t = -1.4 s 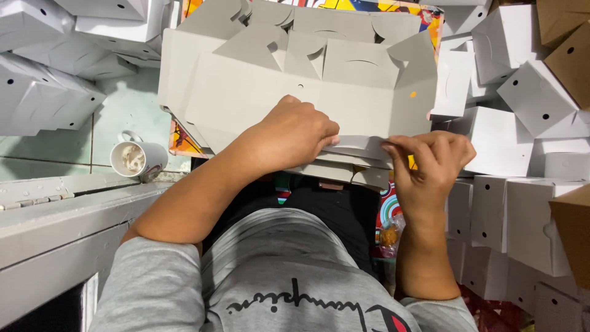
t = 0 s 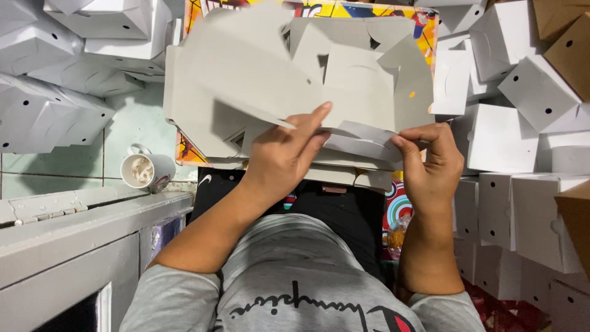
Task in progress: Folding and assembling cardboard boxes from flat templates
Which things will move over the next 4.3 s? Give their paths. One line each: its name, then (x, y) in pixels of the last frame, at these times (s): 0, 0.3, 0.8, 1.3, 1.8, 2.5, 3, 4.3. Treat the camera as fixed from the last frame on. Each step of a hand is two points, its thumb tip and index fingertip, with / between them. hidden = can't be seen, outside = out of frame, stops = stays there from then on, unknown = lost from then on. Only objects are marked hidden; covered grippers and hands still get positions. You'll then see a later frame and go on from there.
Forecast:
white cardboard box template: (332, 92) (354, 95) (361, 97) (348, 144) (349, 128) (372, 133) (379, 134) (387, 142)
left hand: (322, 140)/(325, 113) (346, 133)/(353, 106) (355, 153)/(353, 137) (280, 114)/(278, 131) (278, 101)/(286, 98) (337, 153)/(349, 118) (347, 141)/(344, 120) (299, 115)/(294, 122)
right hand: (395, 133)/(404, 135) (382, 139)/(389, 141) (375, 147)/(382, 147) (458, 130)/(457, 101) (410, 160)/(432, 102) (420, 159)/(431, 143) (413, 144)/(442, 119) (360, 203)/(412, 142)

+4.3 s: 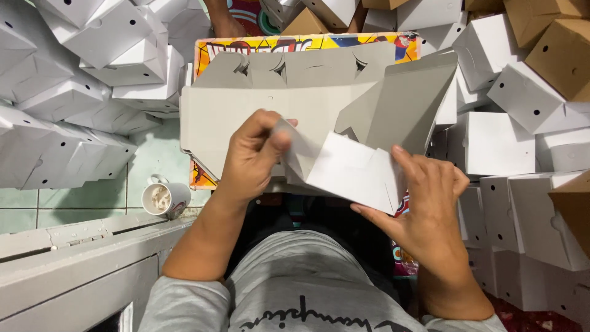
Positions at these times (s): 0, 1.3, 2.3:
white cardboard box template: (369, 152) (380, 141) (351, 119)
left hand: (284, 134)/(283, 140) (278, 147)/(333, 135) (290, 135)/(325, 122)
right hand: (355, 212)/(395, 151) (355, 202)/(407, 171) (365, 162)/(386, 138)

